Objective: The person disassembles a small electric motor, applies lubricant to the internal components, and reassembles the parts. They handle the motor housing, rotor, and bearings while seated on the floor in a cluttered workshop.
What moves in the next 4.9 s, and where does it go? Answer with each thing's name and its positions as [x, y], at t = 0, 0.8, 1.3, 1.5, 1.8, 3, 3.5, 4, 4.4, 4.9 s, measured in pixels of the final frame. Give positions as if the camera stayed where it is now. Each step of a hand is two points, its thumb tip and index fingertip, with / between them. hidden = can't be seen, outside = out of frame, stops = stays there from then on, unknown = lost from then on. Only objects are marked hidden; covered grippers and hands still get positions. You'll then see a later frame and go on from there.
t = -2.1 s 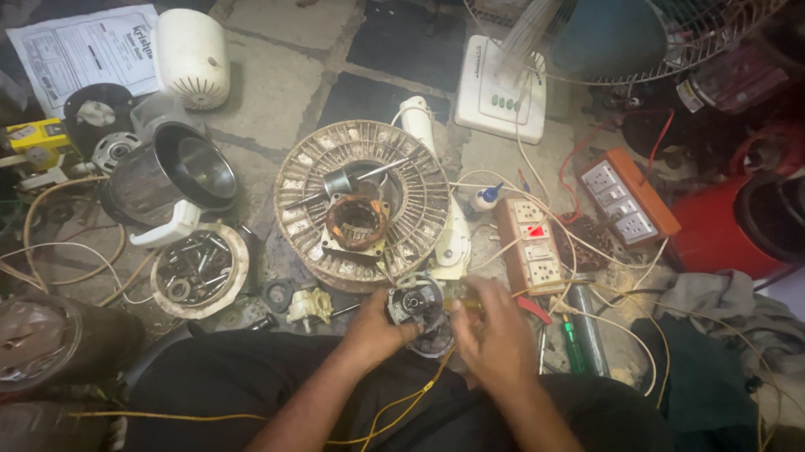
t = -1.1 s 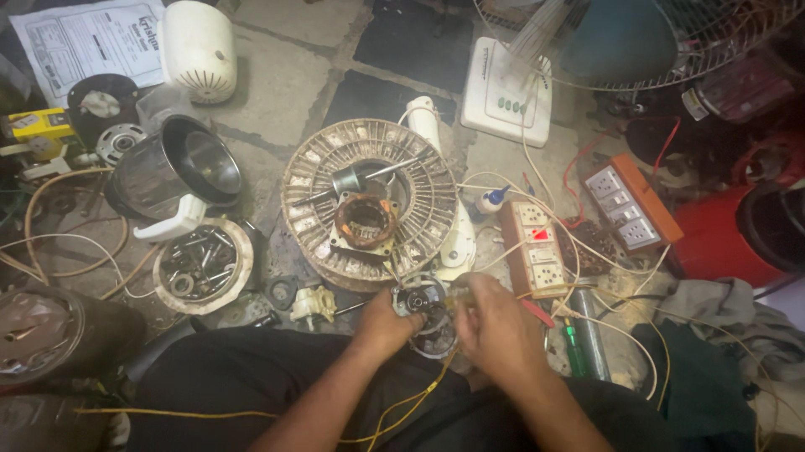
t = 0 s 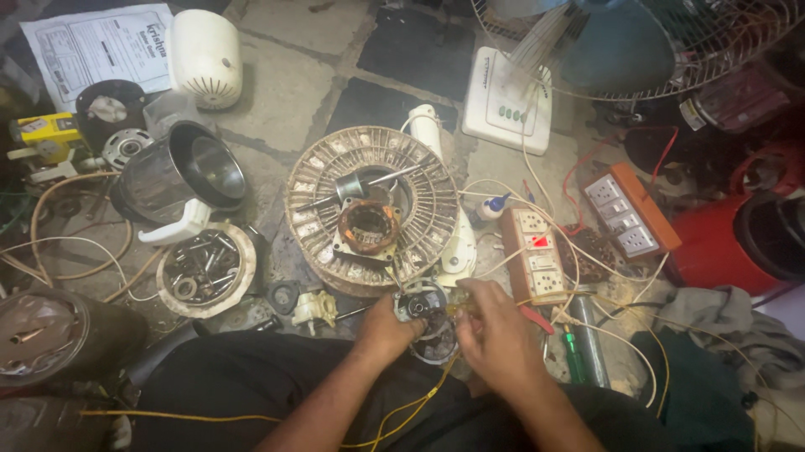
small yellow screwdriver: [454, 308] [454, 308] [453, 310] [452, 309] [454, 310] [443, 323] [443, 324] [433, 320] stops
right hand: [456, 312]/[464, 285] [457, 312]/[466, 282] [457, 311]/[464, 286] [456, 310]/[460, 290] [458, 312]/[461, 289] [450, 329]/[451, 317] [449, 330]/[449, 318] [439, 322]/[448, 305] [438, 319]/[443, 305] [447, 320]/[450, 304]

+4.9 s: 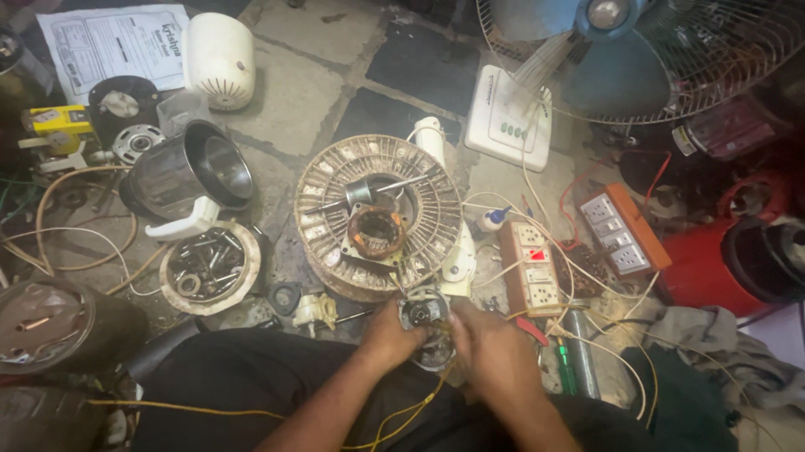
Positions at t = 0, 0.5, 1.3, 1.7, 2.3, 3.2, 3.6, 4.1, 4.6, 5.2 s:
right hand: [455, 322]/[458, 307] [451, 328]/[457, 305] [448, 329]/[459, 302] [452, 326]/[457, 303] [451, 329]/[456, 312] [457, 322]/[465, 316] [458, 327]/[460, 326] [452, 325]/[455, 323] [444, 335]/[455, 335] [449, 325]/[449, 318]

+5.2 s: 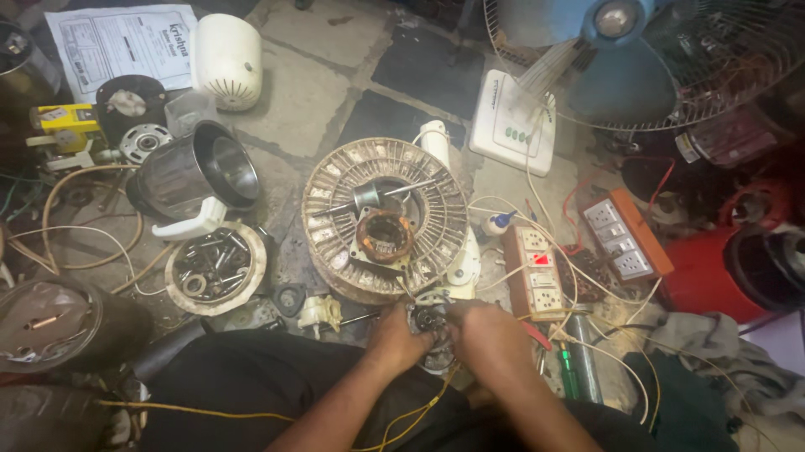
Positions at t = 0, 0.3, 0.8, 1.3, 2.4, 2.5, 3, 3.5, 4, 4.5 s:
small yellow screwdriver: hidden hidden hidden hidden hidden hidden [456, 323] [450, 348] [451, 355] [466, 351]
left hand: [439, 334]/[409, 294] [442, 333]/[406, 292] [439, 334]/[409, 293] [429, 328]/[411, 295] [425, 326]/[412, 295] [425, 326]/[413, 295] [427, 315]/[411, 296] [376, 283]/[390, 285] [390, 287]/[403, 295] [389, 288]/[407, 295]
right hand: [452, 330]/[452, 323] [452, 329]/[453, 326] [450, 326]/[456, 326] [448, 330]/[454, 327] [441, 321]/[447, 310] [448, 328]/[444, 313] [459, 329]/[455, 318] [447, 364]/[446, 342] [449, 373]/[446, 343] [451, 355]/[446, 334]

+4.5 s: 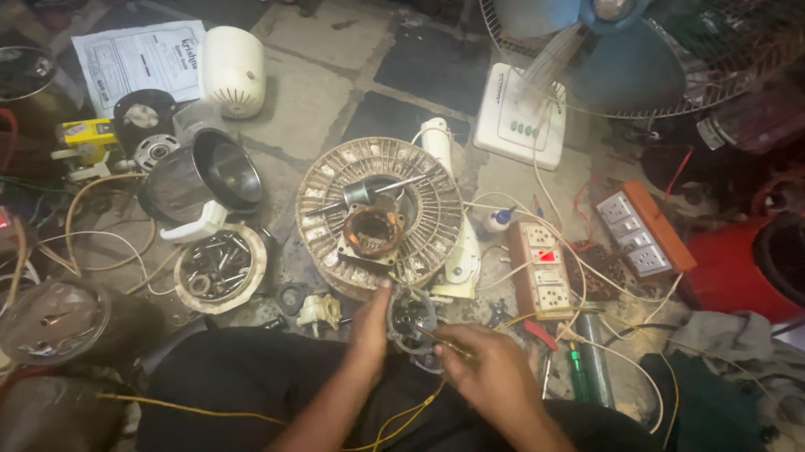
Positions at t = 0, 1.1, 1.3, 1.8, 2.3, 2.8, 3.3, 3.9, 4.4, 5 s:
small yellow screwdriver: [452, 347] [434, 332] [436, 326] [440, 314] [435, 329] [437, 331] hidden hidden hidden hidden
left hand: [381, 284]/[401, 291] [381, 282]/[403, 291] [382, 283]/[401, 295] [387, 284]/[396, 306] [384, 284]/[399, 298] [385, 285]/[396, 306] [386, 284]/[392, 304] [386, 286]/[394, 312] [384, 284]/[397, 302] [383, 283]/[399, 301]
right hand: [436, 350]/[432, 329] [429, 344]/[419, 320] [454, 357]/[425, 323] [437, 326]/[437, 319] [436, 340]/[431, 324] [435, 323]/[430, 327] [429, 334]/[426, 325] [433, 331]/[437, 324] [423, 330]/[422, 314] [421, 330]/[416, 305]

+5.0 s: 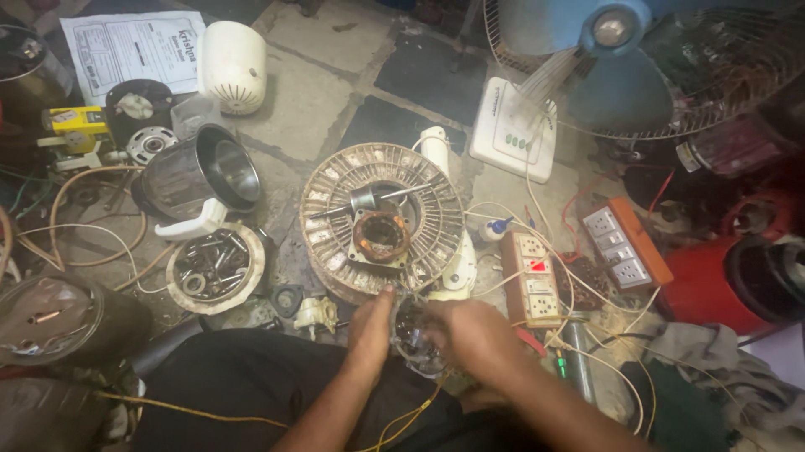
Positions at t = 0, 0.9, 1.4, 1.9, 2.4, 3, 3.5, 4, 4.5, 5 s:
grey metal motor end housing: [411, 328] [422, 320] [432, 323] [415, 327] [413, 316] [413, 316] [406, 327] [447, 340] [480, 350] [501, 350]
copper-wound motor stator: [380, 237] [380, 237] [380, 237] [380, 237] [380, 237] [380, 237] [386, 245] [435, 290] [441, 300] [399, 284]
left hand: [386, 289]/[400, 306] [388, 291]/[418, 300] [391, 304]/[413, 305] [390, 305]/[395, 303] [380, 303]/[347, 272] [348, 253]/[334, 236] [378, 244]/[352, 227] [404, 282]/[417, 243] [403, 292]/[428, 257] [371, 284]/[379, 252]
right hand: [427, 337]/[422, 312] [528, 349]/[512, 331] [433, 392]/[452, 349] [437, 363]/[445, 352] [494, 309]/[511, 283] [495, 266]/[503, 258] [410, 336]/[419, 325] [442, 334]/[439, 337] [463, 331]/[450, 313] [494, 302]/[448, 312]

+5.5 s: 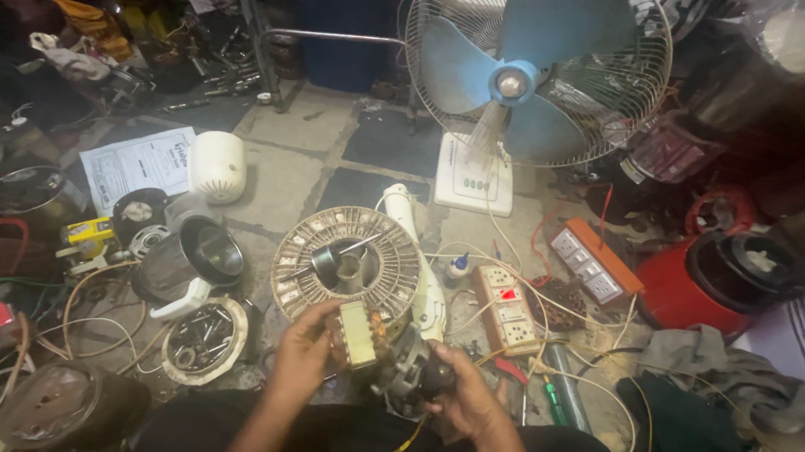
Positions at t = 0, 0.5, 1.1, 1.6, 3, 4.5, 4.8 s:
grey metal motor end housing: [414, 374] [418, 362] [433, 342] [435, 337] [441, 342] [445, 353] [413, 358]
copper-wound motor stator: [358, 334] [380, 338] [383, 333] [383, 332] [393, 336] [405, 342] [361, 355]
left hand: [335, 334]/[344, 303] [358, 328]/[374, 303] [371, 330]/[379, 301] [370, 324]/[379, 300] [379, 328]/[390, 303] [407, 389]/[392, 308] [385, 386]/[336, 314]
right hand: [443, 350]/[421, 347] [443, 346]/[419, 331] [449, 338]/[431, 340] [450, 328]/[429, 331] [450, 327]/[420, 333] [445, 329]/[419, 328] [402, 317]/[398, 316]

